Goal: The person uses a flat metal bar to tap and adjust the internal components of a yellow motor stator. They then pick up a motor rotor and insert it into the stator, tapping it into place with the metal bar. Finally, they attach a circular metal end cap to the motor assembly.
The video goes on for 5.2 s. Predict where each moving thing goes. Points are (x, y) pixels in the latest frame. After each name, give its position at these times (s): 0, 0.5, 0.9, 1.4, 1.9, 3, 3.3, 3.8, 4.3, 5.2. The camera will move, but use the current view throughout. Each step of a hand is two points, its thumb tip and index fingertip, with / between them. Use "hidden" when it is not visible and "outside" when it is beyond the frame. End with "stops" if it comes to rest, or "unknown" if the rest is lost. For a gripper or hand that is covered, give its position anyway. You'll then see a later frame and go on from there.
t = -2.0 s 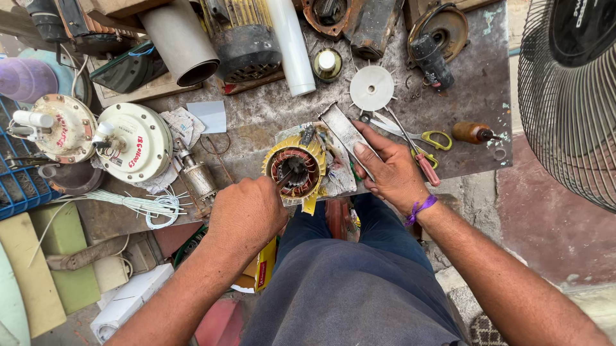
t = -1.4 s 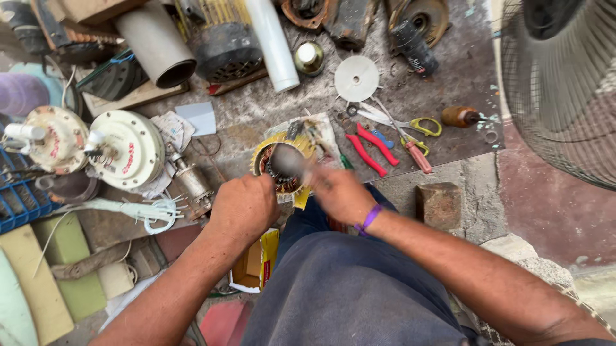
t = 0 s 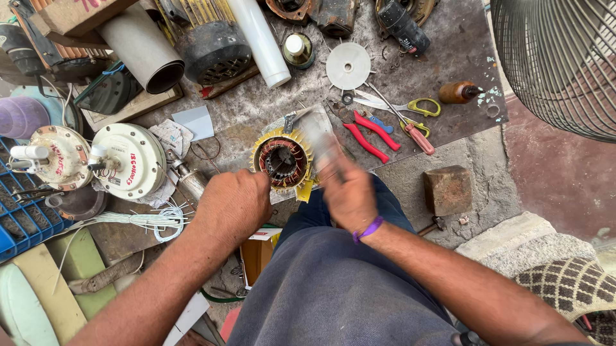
flat metal bar: (319, 141) (310, 151) (331, 127) (297, 172) (356, 150) (336, 170) (333, 179) (320, 140) (334, 139) (288, 165)
orange and black blade: (275, 169) (274, 165) (274, 166) (274, 167) (274, 168) (273, 178) (224, 135) (243, 171) (246, 189) (264, 173)
left hand: (263, 203)/(248, 197) (258, 191)/(251, 183) (266, 192)/(260, 189) (270, 191)/(261, 183) (257, 197)/(246, 192) (251, 208)/(244, 204) (207, 169)/(216, 175) (247, 201)/(260, 193) (233, 217)/(231, 215) (267, 198)/(255, 194)
right hand: (317, 162)/(322, 129) (317, 172)/(317, 144) (334, 148)/(340, 119) (302, 188)/(296, 163) (360, 166)/(362, 137) (322, 195)/(334, 188) (318, 199)/(320, 187) (313, 174)/(309, 161) (323, 171)/(336, 153) (299, 160)/(288, 140)

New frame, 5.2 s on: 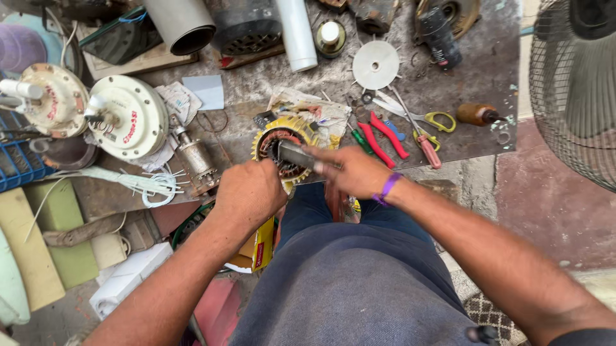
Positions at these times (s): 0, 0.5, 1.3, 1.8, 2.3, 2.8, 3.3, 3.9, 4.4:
flat metal bar: (303, 159) (334, 131) (325, 128) (317, 153) (351, 135) (301, 177) (336, 152) (349, 155) (357, 125)
orange and black blade: (277, 162) (287, 155) (282, 159) (283, 162) (284, 165) hidden hidden (262, 166) (280, 164)
left hand: (275, 189)/(263, 183) (275, 179)/(263, 179) (271, 186)/(260, 181) (270, 179)/(263, 171) (268, 191)/(259, 186) (268, 188)/(262, 183) (267, 189)/(261, 181) (239, 185)/(222, 189) (254, 187)/(244, 187)
right hand: (316, 155)/(306, 133) (341, 144)/(333, 118) (321, 154)/(319, 131) (321, 170)/(319, 145) (354, 156)/(359, 129) (313, 182)/(310, 161) (324, 182)/(329, 158) (320, 183)/(352, 154) (339, 152)/(366, 117)

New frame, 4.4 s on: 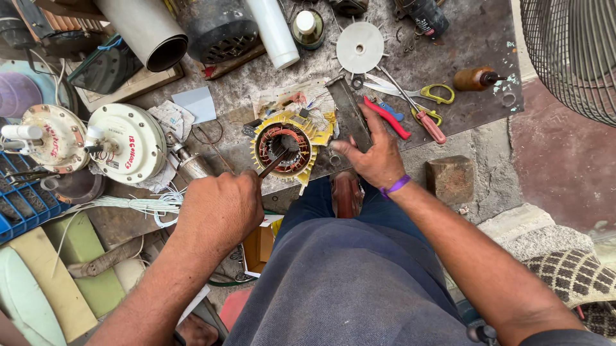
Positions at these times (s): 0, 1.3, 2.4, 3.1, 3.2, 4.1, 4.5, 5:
flat metal bar: (349, 112) (336, 123) (308, 159) (352, 135) (350, 129) (340, 152) (338, 102) (353, 101)
orange and black blade: (273, 164) (280, 158) hidden (277, 162) (276, 162) (284, 154) (258, 169) (270, 155)
left hand: (250, 192)/(240, 192) (267, 195)/(255, 184) (273, 186)/(264, 178) (262, 202)/(246, 190) (264, 205)/(247, 190) (263, 184)/(257, 182) (234, 202)/(218, 210) (251, 196)/(236, 184)
right hand: (335, 144)/(358, 103) (336, 148)/(349, 115) (316, 175)/(310, 149) (356, 155)/(359, 125) (351, 153)/(360, 123) (329, 172)/(343, 144) (320, 125)/(326, 109) (348, 127)/(357, 107)

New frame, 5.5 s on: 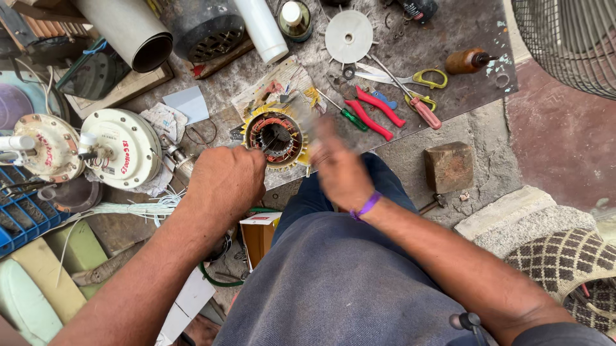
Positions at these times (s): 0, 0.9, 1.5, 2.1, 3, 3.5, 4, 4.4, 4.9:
flat metal bar: (308, 120) (356, 120) (352, 118) (295, 161) (331, 102) (352, 92) (330, 120) (371, 107) (369, 80)
orange and black blade: (269, 144) (268, 143) (267, 142) (269, 146) (274, 152) (269, 151) (265, 151) (261, 150) (213, 210)
yellow motor stator: (275, 136) (275, 136) (275, 136) (275, 136) (292, 135) stops
left hand: (253, 179)/(245, 175) (242, 178)/(232, 174) (252, 172)/(246, 169) (258, 168)/(253, 166) (251, 174)/(240, 176) (274, 198)/(261, 188) (281, 168)/(275, 166) (243, 183)/(229, 191) (219, 255)/(225, 250)
right hand: (317, 140)/(318, 105) (359, 139)/(367, 105) (352, 146)/(365, 114) (305, 180)/(314, 146) (337, 142)/(337, 85) (356, 117)/(365, 74) (329, 148)/(320, 123) (380, 125)/(381, 91) (368, 123)/(360, 86)

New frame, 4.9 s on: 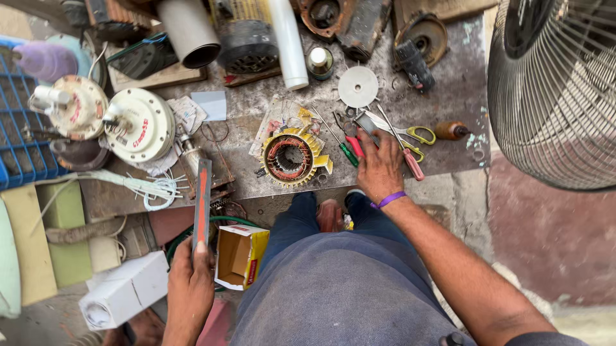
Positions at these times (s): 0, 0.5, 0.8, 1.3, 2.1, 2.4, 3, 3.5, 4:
flat metal bar: (371, 129) (370, 146) stops
orange and black blade: (202, 210) (203, 160) (207, 148) stops
yellow motor stator: (291, 158) (271, 177) (267, 186) (245, 177) (298, 166) (290, 174) (295, 185) (304, 196) (273, 228)
stained newspaper sheet: (282, 121) (282, 121) (282, 121) (282, 121) (282, 121) (282, 121) (282, 121) (282, 121) (281, 145)
left hand: (203, 248)/(208, 246) (202, 192)/(200, 185) (226, 211)/(218, 191) (241, 195)/(273, 194) (259, 165)/(266, 172) (259, 169)/(263, 177) (263, 179)/(262, 193) (282, 210)/(287, 211) (281, 250)/(272, 253)
right hand: (362, 163)/(362, 131) (274, 226)/(227, 170) (275, 229)/(231, 181) (247, 222)/(223, 169) (314, 154)/(317, 140) (304, 162)/(309, 155) (312, 150)/(326, 157) (347, 179)/(342, 182) (267, 148)/(247, 127)

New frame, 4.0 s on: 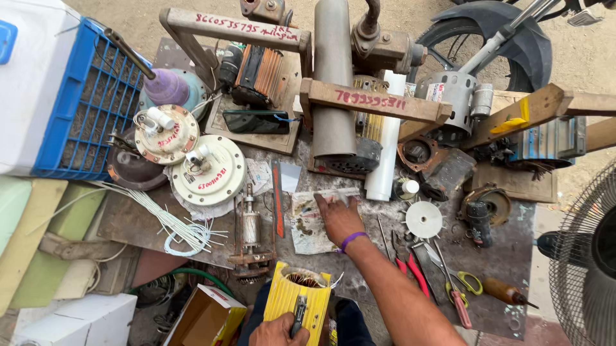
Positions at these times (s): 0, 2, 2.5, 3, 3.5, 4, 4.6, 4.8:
yellow motor stator: (297, 306) (309, 262) stops
motor rotor with end bracket: (249, 229) (249, 229) (249, 229) (249, 229) (253, 234) (244, 281) outside outside
stained newspaper sheet: (320, 221) (149, 217) stops

